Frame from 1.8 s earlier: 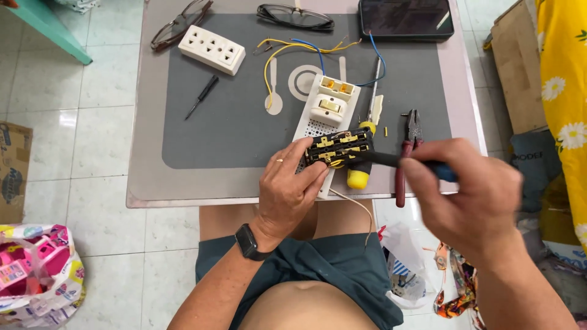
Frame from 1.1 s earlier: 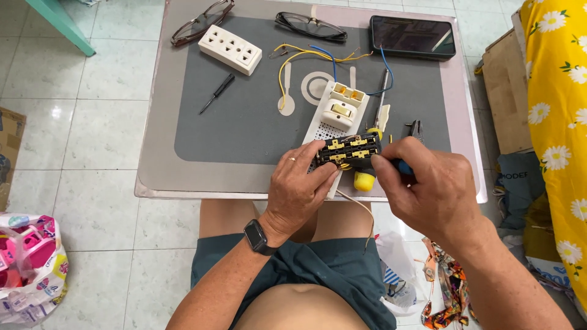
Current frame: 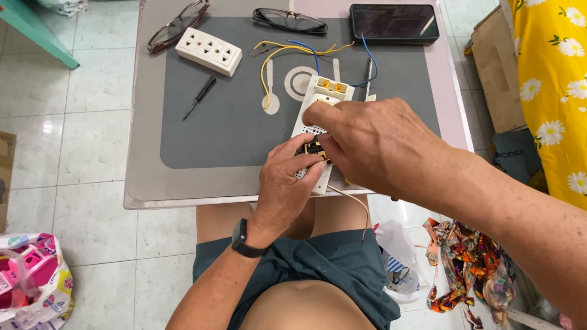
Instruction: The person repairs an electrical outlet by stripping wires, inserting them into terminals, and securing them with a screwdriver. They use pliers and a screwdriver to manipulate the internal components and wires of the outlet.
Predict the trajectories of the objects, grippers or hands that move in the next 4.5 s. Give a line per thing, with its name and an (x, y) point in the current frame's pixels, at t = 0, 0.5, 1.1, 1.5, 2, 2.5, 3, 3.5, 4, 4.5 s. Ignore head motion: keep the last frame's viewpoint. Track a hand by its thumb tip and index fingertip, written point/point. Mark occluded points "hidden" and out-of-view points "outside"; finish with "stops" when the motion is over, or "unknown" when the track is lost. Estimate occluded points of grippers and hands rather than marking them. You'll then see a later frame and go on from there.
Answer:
black outlet base with brass terminals: (319, 148) (331, 139) (338, 142) (345, 140) (348, 135) (351, 137) (352, 135) (354, 135) (351, 133) (356, 130)
left hand: (318, 162)/(324, 164) (319, 161)/(324, 166) (321, 159)/(321, 154) (326, 160)/(326, 158) (329, 152)/(328, 153) (328, 148)/(326, 152) (331, 142)/(328, 149) (347, 140)/(340, 146) (349, 159)/(349, 139) (347, 154)/(349, 151)
right hand: (331, 133)/(327, 126) (316, 138)/(334, 117) (391, 106)/(380, 107) (342, 156)/(337, 154) (344, 150)/(339, 145) (349, 151)/(339, 144) (347, 149)/(341, 143) (352, 149)/(348, 137) (350, 152)/(355, 143) (359, 151)/(357, 137)

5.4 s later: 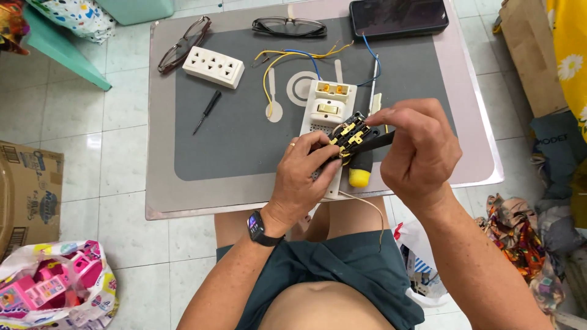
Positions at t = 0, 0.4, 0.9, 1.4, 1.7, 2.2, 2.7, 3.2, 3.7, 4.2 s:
black screwdriver with blue cap: (379, 141) (372, 145) (359, 149) hidden hidden hidden hidden hidden hidden hidden
black outlet base with brass terminals: (346, 138) (346, 141) (341, 140) (325, 145) (326, 147) (327, 144) (328, 141) (330, 141) (335, 139) (330, 140)
left hand: (335, 158)/(337, 149) (340, 160)/(334, 152) (340, 158)/(338, 156) (330, 158)/(332, 152) (332, 158)/(332, 158) (329, 156)/(331, 155) (326, 156)/(327, 157) (329, 156)/(332, 157) stops
right hand: (411, 117)/(387, 118) (394, 126)/(372, 122) (372, 133)/(350, 126) (317, 147)/(333, 140) (341, 145)/(335, 145) (335, 152)/(303, 131) (314, 149)/(352, 152) (321, 145)/(345, 137) (336, 137)/(368, 146) (342, 139)/(359, 159)

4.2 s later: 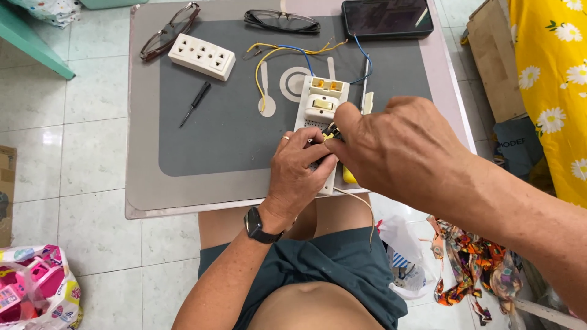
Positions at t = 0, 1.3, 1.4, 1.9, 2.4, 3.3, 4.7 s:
black outlet base with brass terminals: (330, 135) (326, 134) (307, 131) (263, 128) (279, 136) (293, 140) (280, 154)
white switch panel with wires: (318, 128) (330, 126) (321, 122) (287, 119) (291, 119) (320, 118) (279, 127)
left hand: (331, 150)/(332, 150) (329, 161)/(310, 104) (317, 156)/(289, 103) (273, 132)/(250, 127) (319, 146)/(268, 119) (315, 162)/(280, 131) (293, 156)/(248, 116)
right hand: (347, 132)/(364, 152) (409, 167)/(411, 164) (355, 179)/(356, 163) (292, 147)/(285, 151) (294, 144)/(292, 148) (331, 135)/(325, 145) (307, 121)/(294, 124)

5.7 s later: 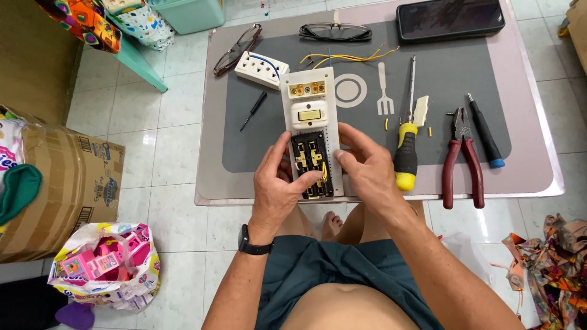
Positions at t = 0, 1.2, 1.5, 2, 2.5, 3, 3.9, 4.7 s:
black outlet base with brass terminals: (312, 165) (307, 158) (310, 151) (311, 148) (318, 143) (290, 135) (286, 142) (319, 143)
white switch panel with wires: (312, 136) (315, 140) (313, 132) (315, 130) (320, 127) (308, 122) (306, 125) (331, 131)
left hand: (322, 174)/(287, 131) (332, 176)/(288, 135) (334, 167)/(298, 132) (331, 158)/(295, 134) (335, 157)/(307, 131) (305, 149)/(282, 117) (309, 158)/(283, 129) (330, 143)/(299, 132)
right hand: (336, 151)/(337, 121) (334, 154)/(341, 127) (334, 170)/(337, 144) (339, 167)/(334, 156) (346, 179)/(346, 174) (335, 154)/(336, 142) (308, 136)/(305, 141) (351, 201)/(348, 174)

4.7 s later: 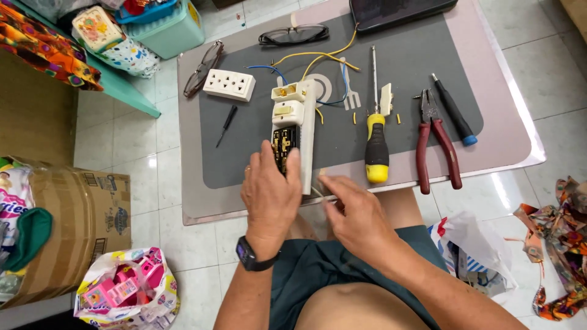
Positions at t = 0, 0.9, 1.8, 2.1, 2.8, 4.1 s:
left hand: (293, 148)/(266, 141) (278, 155)/(278, 140) (275, 150)/(279, 138) (274, 151)/(275, 140) (274, 154)/(275, 146) (294, 182)/(287, 149)
right hand: (326, 201)/(319, 175) (305, 151)/(298, 138) (309, 148)/(303, 137) (305, 144)/(301, 129) (308, 146)/(301, 130) (305, 183)/(306, 159)

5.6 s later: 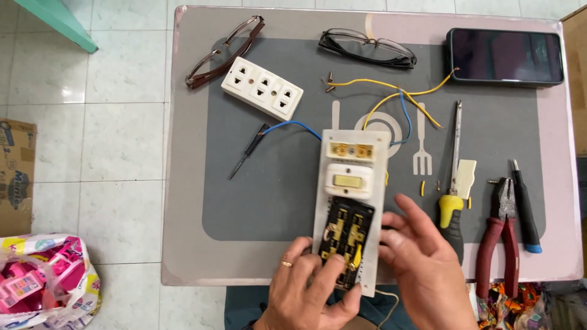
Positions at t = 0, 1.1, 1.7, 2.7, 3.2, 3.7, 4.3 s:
black outlet base with brass terminals: (345, 242) (370, 268) (373, 267) (374, 267) (372, 253) (376, 270) (373, 268)
white switch panel with wires: (349, 211) (387, 220) (392, 220) (386, 219) (382, 218) (383, 229) (380, 229)
left hand: (356, 285)/(341, 258) (374, 292)/(349, 259) (381, 281)/(343, 254) (382, 282)/(346, 248) (395, 286)/(347, 205) (394, 302)/(371, 224) (397, 299)/(355, 214)
right hand: (390, 235)/(397, 199) (395, 253)/(396, 209) (399, 253)/(401, 211) (399, 253)/(387, 204) (403, 249)/(387, 207) (401, 253)/(384, 211) (401, 257)/(382, 214)

